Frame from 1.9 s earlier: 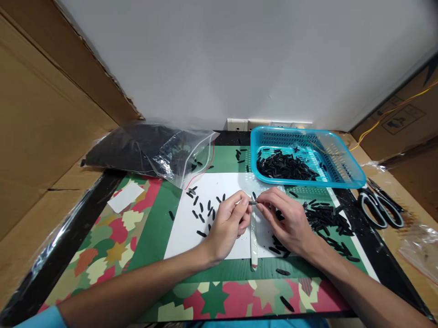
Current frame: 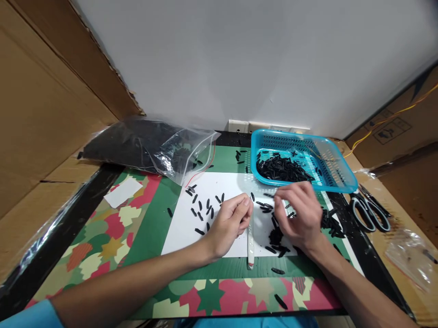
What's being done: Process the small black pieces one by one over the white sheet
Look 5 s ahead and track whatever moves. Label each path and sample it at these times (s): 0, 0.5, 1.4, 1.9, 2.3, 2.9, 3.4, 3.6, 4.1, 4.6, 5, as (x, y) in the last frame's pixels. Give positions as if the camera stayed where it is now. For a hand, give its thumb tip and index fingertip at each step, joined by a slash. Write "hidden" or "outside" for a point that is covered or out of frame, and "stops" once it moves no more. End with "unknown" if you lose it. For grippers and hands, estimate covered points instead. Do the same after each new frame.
left hand: (253, 196)/(249, 216) (245, 194)/(249, 192) (249, 194)/(248, 210) (250, 194)/(248, 205) (249, 195)/(244, 214) (251, 200)/(244, 217) (252, 197)/(244, 217) (251, 197)/(249, 214) (250, 198)/(251, 209) stops
right hand: (277, 195)/(275, 201) (243, 225)/(238, 226) (247, 217)/(248, 224) (249, 218)/(248, 221) (261, 205)/(258, 207) (261, 205)/(260, 206) (260, 204)/(259, 208) (260, 205)/(259, 207) (260, 206)/(257, 206) (260, 205)/(259, 203) (258, 207)/(260, 202)

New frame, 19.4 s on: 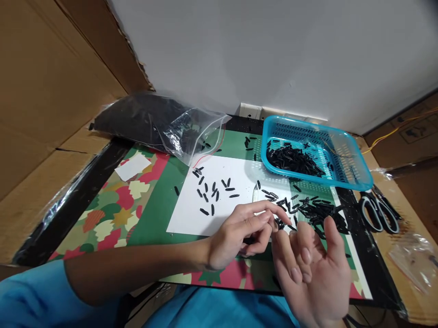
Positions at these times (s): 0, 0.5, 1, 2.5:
left hand: (274, 211)/(289, 226) (273, 213)/(279, 234) (274, 215)/(282, 234) unknown
right hand: (327, 216)/(311, 263) (339, 230)/(300, 280) (346, 238)/(300, 288) unknown

